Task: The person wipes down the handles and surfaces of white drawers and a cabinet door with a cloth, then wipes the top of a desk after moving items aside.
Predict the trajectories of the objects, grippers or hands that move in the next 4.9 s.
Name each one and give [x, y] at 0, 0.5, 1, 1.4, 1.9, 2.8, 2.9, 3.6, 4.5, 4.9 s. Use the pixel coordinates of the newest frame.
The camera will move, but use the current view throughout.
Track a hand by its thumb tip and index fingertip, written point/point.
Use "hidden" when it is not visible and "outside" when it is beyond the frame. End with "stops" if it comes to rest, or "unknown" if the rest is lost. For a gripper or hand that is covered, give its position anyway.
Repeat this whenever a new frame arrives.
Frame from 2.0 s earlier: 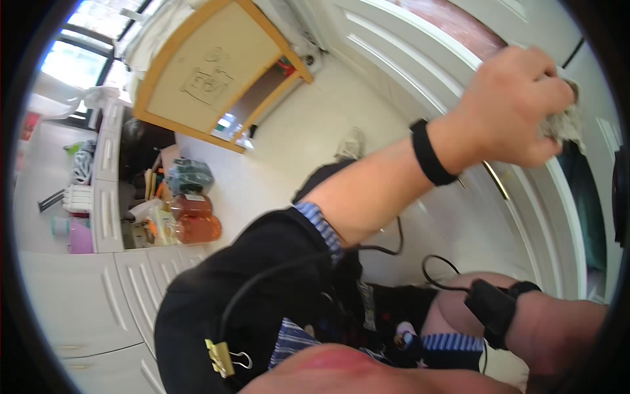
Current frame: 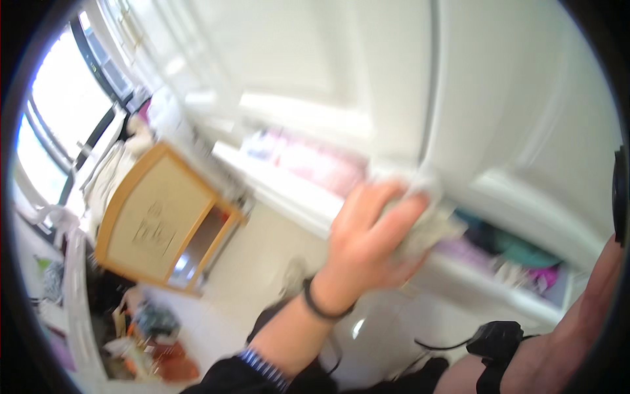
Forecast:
grey-white cleaning cloth: [418, 212] [400, 189] [402, 201] [386, 201] [408, 185] [340, 188] [360, 202] [351, 201] [404, 214] [238, 183]
white drawer with pink and teal clothes: [413, 264] [413, 264] [413, 264] [413, 264] [413, 264] [372, 224] [374, 225] [378, 223] [344, 203] [370, 222]
left hand: [418, 241]/[423, 201] [393, 211]/[391, 173] [392, 215]/[399, 172] [382, 214]/[375, 168] [401, 201]/[404, 159] [319, 205]/[312, 183] [353, 229]/[347, 209] [352, 208]/[346, 196] [414, 243]/[410, 241] [230, 168]/[226, 169]

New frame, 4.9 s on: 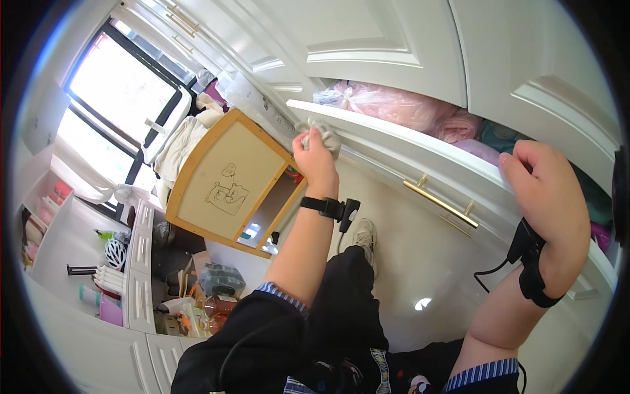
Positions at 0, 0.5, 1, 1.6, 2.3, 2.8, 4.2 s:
grey-white cleaning cloth: [323, 139] [398, 162] [276, 121] [305, 151] [309, 143] [309, 135] [324, 149]
left hand: [315, 125]/[311, 126] [409, 170]/[398, 154] [274, 112]/[269, 113] [311, 147]/[304, 144] [305, 127]/[301, 128] [305, 120]/[302, 122] [317, 132]/[315, 132]
right hand: [511, 158]/[525, 173] [506, 157]/[526, 173] [499, 162]/[518, 179] [499, 164]/[520, 181] [496, 161]/[524, 179] [497, 157]/[525, 176] [500, 158]/[529, 183]

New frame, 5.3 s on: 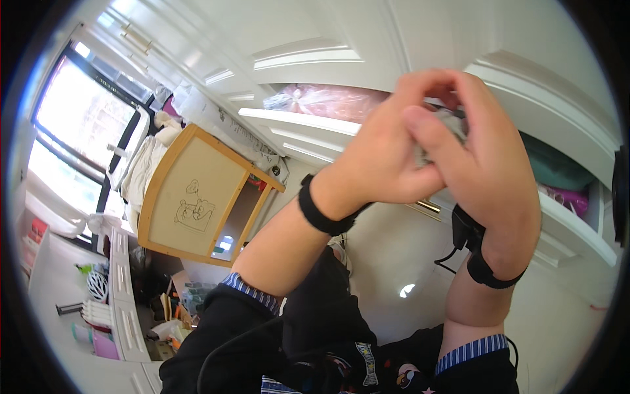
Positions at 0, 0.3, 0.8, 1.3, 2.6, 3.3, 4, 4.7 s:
grey-white cleaning cloth: [443, 126] [435, 132] [390, 146] [598, 261] [582, 187] [576, 194] [579, 192] [581, 189]
white drawer with pink and teal clothes: [345, 141] [345, 141] [345, 141] [412, 185] [354, 154] [366, 155] [395, 183] [395, 183]
left hand: [454, 155]/[450, 87] [448, 131]/[433, 86] [381, 88]/[390, 101] [440, 138]/[415, 139] [444, 137]/[432, 137] [457, 169]/[463, 164] [421, 132]/[434, 123] [464, 250]/[451, 235]
right hand: [422, 116]/[435, 86] [409, 184]/[422, 79] [417, 146]/[408, 128] [593, 257]/[607, 238] [579, 186]/[596, 165] [568, 188]/[582, 177] stops

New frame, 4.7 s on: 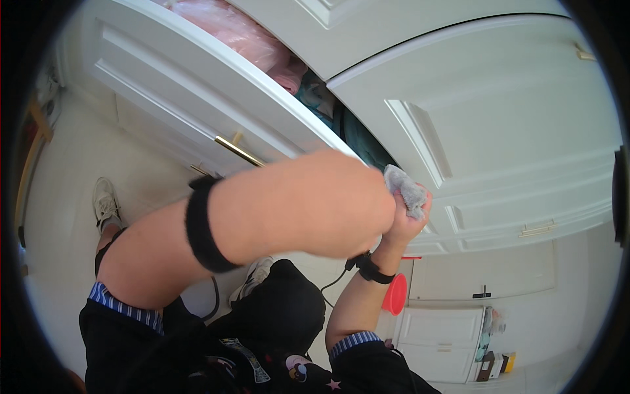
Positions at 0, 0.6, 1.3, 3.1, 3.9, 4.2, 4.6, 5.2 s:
grey-white cleaning cloth: [407, 190] [404, 189] [401, 200] [358, 229] [342, 211] [287, 176] [333, 193] [316, 179]
white drawer with pink and teal clothes: [271, 133] [271, 133] [281, 136] [276, 135] [283, 129] [281, 130] stops
left hand: [367, 231]/[346, 220] [338, 80]/[308, 77] [295, 63]/[279, 67] [293, 53]/[274, 59] [295, 49]/[276, 53] [294, 52]/[275, 56] [291, 51]/[273, 56] [297, 51]/[276, 55]
right hand: [397, 189]/[411, 183] [400, 187]/[412, 183] [394, 195]/[412, 194] [364, 218]/[369, 218] [334, 203]/[342, 200] [273, 175]/[285, 165] [326, 185]/[339, 180] [315, 191]/[322, 163]

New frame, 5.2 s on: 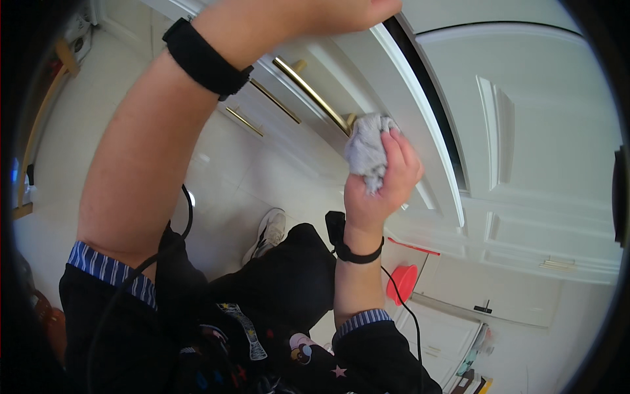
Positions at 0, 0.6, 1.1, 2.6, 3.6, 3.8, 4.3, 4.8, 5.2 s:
grey-white cleaning cloth: [369, 148] [370, 143] [433, 145] [441, 141] [379, 141] [378, 141] [378, 137] [318, 127] [390, 188]
white drawer with pink and teal clothes: [338, 79] [346, 79] [355, 82] [356, 83] [357, 67] stops
white drawer with red and dark clothes: [279, 97] [279, 97] [279, 97] [279, 97] [278, 98] [279, 97] [266, 107] [275, 108] [280, 106]
left hand: outside outside [388, 1]/outside [397, 3]/outside [275, 130]/[283, 108] [268, 124]/[274, 103] [273, 139]/[257, 124] [274, 134]/[262, 120] [282, 134]/[269, 120]
right hand: [364, 161]/[382, 130] [365, 152]/[376, 126] [424, 128]/[458, 122] [425, 132]/[447, 125] [377, 140]/[393, 137] [373, 141]/[391, 136] [376, 137]/[392, 133] [318, 132]/[333, 118] [392, 183]/[396, 182]

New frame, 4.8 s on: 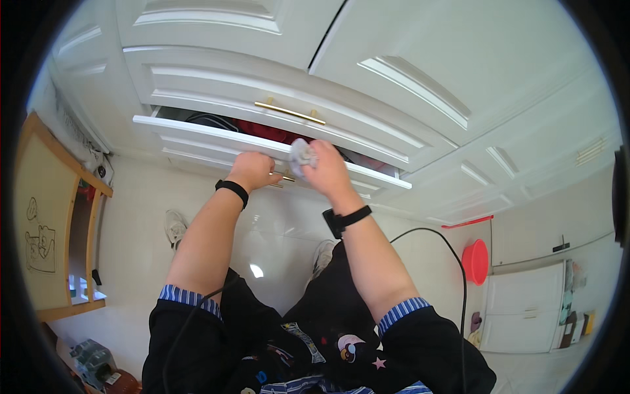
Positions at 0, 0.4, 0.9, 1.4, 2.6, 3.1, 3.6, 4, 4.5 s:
grey-white cleaning cloth: [302, 158] [396, 176] [316, 154] [402, 185] [413, 184] [387, 179] [383, 187] [387, 187] [396, 185]
right hand: [304, 162]/[309, 146] [394, 171]/[399, 168] [311, 155]/[320, 150] [397, 174]/[402, 172] [409, 182]/[414, 177] [381, 183]/[390, 168] [381, 187]/[393, 173] [384, 184]/[400, 173] [389, 181]/[405, 174]

